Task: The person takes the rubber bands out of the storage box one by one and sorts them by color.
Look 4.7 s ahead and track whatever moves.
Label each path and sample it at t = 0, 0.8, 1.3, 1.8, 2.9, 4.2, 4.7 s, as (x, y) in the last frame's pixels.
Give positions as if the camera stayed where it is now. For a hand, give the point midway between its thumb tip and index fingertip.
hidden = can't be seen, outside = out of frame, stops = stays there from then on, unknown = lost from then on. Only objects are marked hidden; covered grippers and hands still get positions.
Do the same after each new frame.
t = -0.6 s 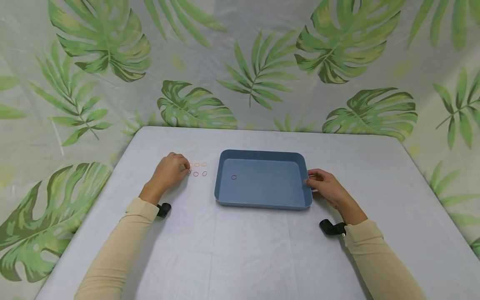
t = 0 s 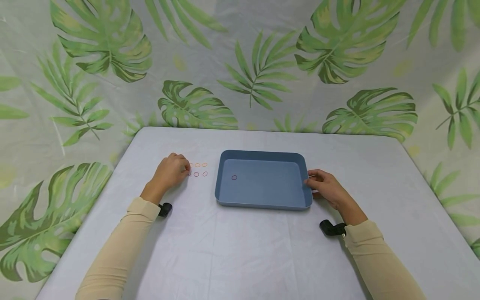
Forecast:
small magenta rubber band: (234, 178) (234, 178) (234, 178) (234, 178) hidden (190, 167) (168, 171)
left hand: (193, 172) (192, 163) (218, 160) (241, 171) (239, 176) (193, 166) (172, 169)

